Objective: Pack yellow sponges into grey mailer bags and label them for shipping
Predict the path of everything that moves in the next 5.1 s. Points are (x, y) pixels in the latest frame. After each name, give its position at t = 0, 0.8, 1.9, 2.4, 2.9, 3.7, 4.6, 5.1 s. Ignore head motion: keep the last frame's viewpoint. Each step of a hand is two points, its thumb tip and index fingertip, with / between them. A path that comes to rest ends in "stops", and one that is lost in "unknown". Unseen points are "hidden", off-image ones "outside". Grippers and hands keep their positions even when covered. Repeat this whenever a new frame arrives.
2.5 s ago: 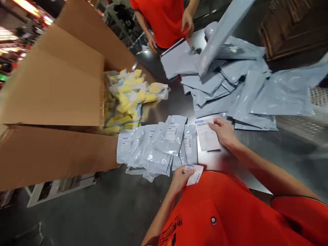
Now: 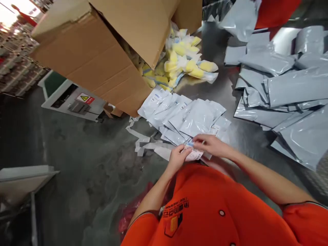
strip of white shipping labels: (193, 152) (179, 138) (175, 143) (181, 149) (181, 146) (175, 137) (172, 145) (173, 144)
grey mailer bag: hidden hidden hidden hidden hidden (260, 105) (189, 111) (189, 111)
left hand: (191, 150)/(190, 153) (179, 145)/(178, 151) (175, 149)/(175, 152) (182, 150)/(180, 142) (178, 150)/(177, 150) (173, 141)/(171, 145) (167, 153)/(166, 159) (173, 138)/(171, 139)
right hand: (196, 143)/(198, 147) (200, 117)/(205, 102) (193, 135)/(186, 133) (185, 143)/(189, 148) (200, 113)/(200, 114) (250, 117)/(265, 104) (174, 118)/(170, 126) (176, 137)/(177, 141)

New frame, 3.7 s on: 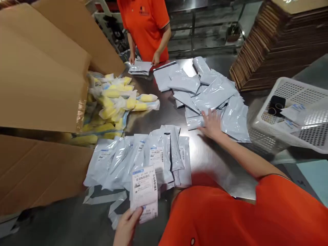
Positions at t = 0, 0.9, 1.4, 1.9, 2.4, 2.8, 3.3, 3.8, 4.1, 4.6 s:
strip of white shipping labels: (144, 195) (143, 211) (142, 215) (127, 216) (125, 208) (138, 200) (138, 221) (140, 212) (141, 203) (138, 196)
grey mailer bag: (197, 119) (144, 159) (144, 159) (147, 164) (148, 161) (149, 160) hidden hidden hidden hidden
grey mailer bag: hidden hidden hidden hidden (192, 136) (199, 124) (145, 156) (135, 159) stops
left hand: (142, 207)/(144, 207) (140, 231)/(143, 237) (137, 208)/(137, 208) (125, 225)/(129, 222) (124, 218)/(129, 217) (136, 214)/(140, 214) (135, 242)/(141, 238) (139, 214)/(136, 197) (138, 201)/(140, 200) (136, 208)/(136, 210)
right hand: (197, 130)/(200, 117) (130, 180)/(132, 187) (141, 204)/(145, 205) (145, 152)/(147, 146) (152, 162)/(147, 150) (194, 134)/(187, 128) (150, 173)/(137, 172) (139, 205)/(142, 205) (140, 198)/(145, 198) (136, 148)/(139, 149)

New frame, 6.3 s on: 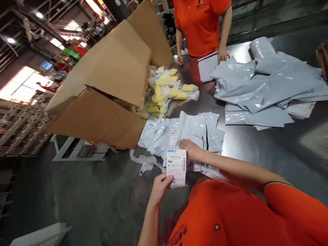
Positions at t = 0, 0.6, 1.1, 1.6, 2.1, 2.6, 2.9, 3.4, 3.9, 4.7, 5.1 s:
strip of white shipping labels: (176, 168) (177, 170) (169, 171) (172, 161) (172, 161) (156, 164) (161, 170) (173, 174) (175, 172) (158, 164) (167, 161)
grey mailer bag: (194, 132) (184, 139) (184, 139) (190, 135) (192, 136) hidden hidden hidden hidden hidden hidden
grey mailer bag: hidden hidden hidden (228, 107) (233, 109) (181, 129) (181, 140) (169, 141) (169, 141) (180, 140) (184, 134)
white shipping label: hidden hidden hidden hidden hidden hidden hidden hidden hidden (175, 137) (180, 132)
left hand: (173, 175)/(176, 175) (175, 167)/(175, 167) (171, 175)/(173, 175) (171, 167)/(174, 170) (171, 167)/(174, 170) (160, 175)/(161, 177) (162, 178)/(165, 178) (175, 185)/(177, 170) (173, 166)/(170, 173) (158, 171)/(161, 170) (167, 167)/(169, 168)
right hand: (181, 151)/(177, 148) (176, 165)/(180, 168) (187, 125)/(187, 122) (182, 143)/(181, 133) (241, 111)/(246, 109) (191, 133)/(195, 137) (183, 134)/(184, 130) (170, 160)/(173, 156) (174, 167)/(176, 168) (181, 138)/(181, 125) (199, 121)/(198, 113)

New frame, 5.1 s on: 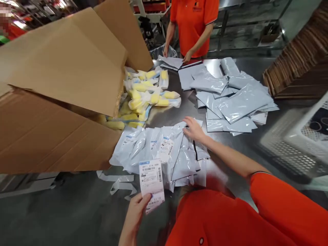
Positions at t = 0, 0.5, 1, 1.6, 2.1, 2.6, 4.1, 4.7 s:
strip of white shipping labels: (152, 184) (151, 182) (157, 197) (164, 189) (136, 193) (148, 176) (157, 208) (123, 204)
grey mailer bag: hidden (196, 129) (170, 149) (170, 149) (170, 152) (170, 155) hidden hidden
grey mailer bag: hidden hidden hidden hidden hidden (213, 106) (160, 161) (170, 150)
left hand: (152, 193)/(155, 193) (153, 194)/(154, 188) (156, 216)/(157, 223) (162, 194)/(157, 196) (135, 203)/(137, 202) (147, 186)/(148, 184) (155, 199)/(150, 209) (122, 218)/(127, 213)
right hand: (184, 132)/(182, 122) (200, 131)/(190, 127) (160, 173)/(153, 167) (169, 165)/(171, 167) (171, 145)/(172, 128) (202, 123)/(202, 109) (158, 196)/(161, 196) (166, 154)/(164, 136)

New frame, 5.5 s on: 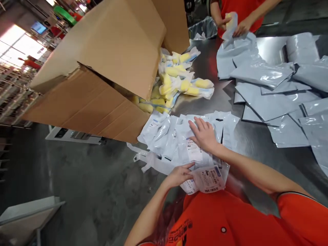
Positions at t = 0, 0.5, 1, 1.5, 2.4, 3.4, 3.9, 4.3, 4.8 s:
strip of white shipping labels: (204, 180) (190, 163) (216, 174) (215, 194) (206, 197) (213, 207) (222, 216) (222, 219) (220, 201)
grey mailer bag: hidden outside (259, 161) (262, 174) stops
left hand: (195, 178)/(197, 181) (188, 167)/(187, 169) (218, 181)/(215, 179) (213, 204)/(201, 175) (204, 204)/(191, 186) (215, 204)/(212, 204) (228, 218)/(224, 213) (233, 230)/(224, 217) (214, 216)/(214, 214)
right hand: (191, 138)/(189, 124) (321, 119)/outside (270, 155)/(274, 153) (219, 190)/(226, 191) (220, 201)/(219, 197) (224, 208)/(223, 207) (234, 212)/(232, 212) (233, 221)/(234, 219) (296, 158)/(288, 155)

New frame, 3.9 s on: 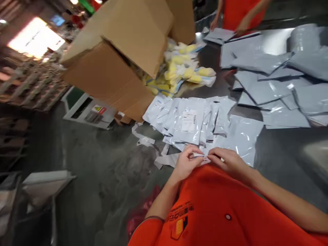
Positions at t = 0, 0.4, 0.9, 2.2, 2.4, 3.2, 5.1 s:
strip of white shipping labels: (200, 159) (201, 163) (204, 158) (193, 137) (200, 140) (204, 153) (157, 132)
grey mailer bag: hidden hidden (261, 102) (265, 93) (241, 138) (243, 142) (243, 142)
white shipping label: hidden hidden (241, 127) (240, 143) hidden hidden hidden
left hand: (204, 157)/(202, 156) (207, 167)/(203, 163) (197, 167)/(198, 168) (195, 140)/(193, 143) (201, 143)/(199, 146) (204, 148)/(200, 151) (146, 113)/(152, 104)
right hand: (210, 156)/(209, 158) (209, 163)/(210, 164) (262, 116)/(258, 116) (263, 101)/(261, 101) (232, 146)/(229, 145) (209, 145)/(210, 149) (165, 149)/(164, 146)

